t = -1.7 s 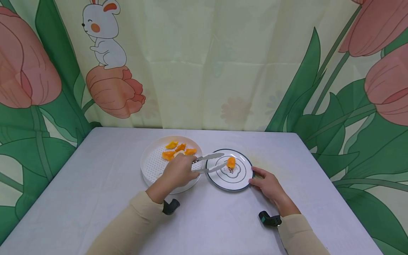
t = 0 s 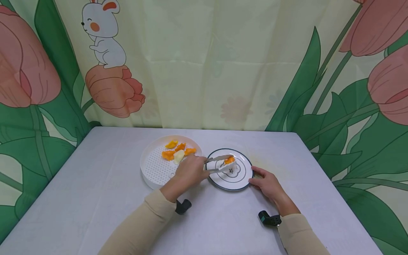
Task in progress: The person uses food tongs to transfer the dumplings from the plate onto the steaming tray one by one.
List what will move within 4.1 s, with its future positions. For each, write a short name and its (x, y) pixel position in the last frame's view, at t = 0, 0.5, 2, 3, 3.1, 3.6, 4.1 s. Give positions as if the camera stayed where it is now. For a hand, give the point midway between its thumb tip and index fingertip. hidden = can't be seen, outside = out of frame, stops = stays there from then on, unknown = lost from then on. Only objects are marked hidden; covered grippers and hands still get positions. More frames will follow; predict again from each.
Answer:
white food tongs: (215, 164) (197, 157) (174, 164) (183, 160) (187, 165) (211, 185) (209, 186)
orange dumpling: (229, 161) (213, 151) (188, 159) stops
left hand: (210, 170) (192, 163) (166, 171) (173, 168) (177, 173) (201, 197) (201, 200)

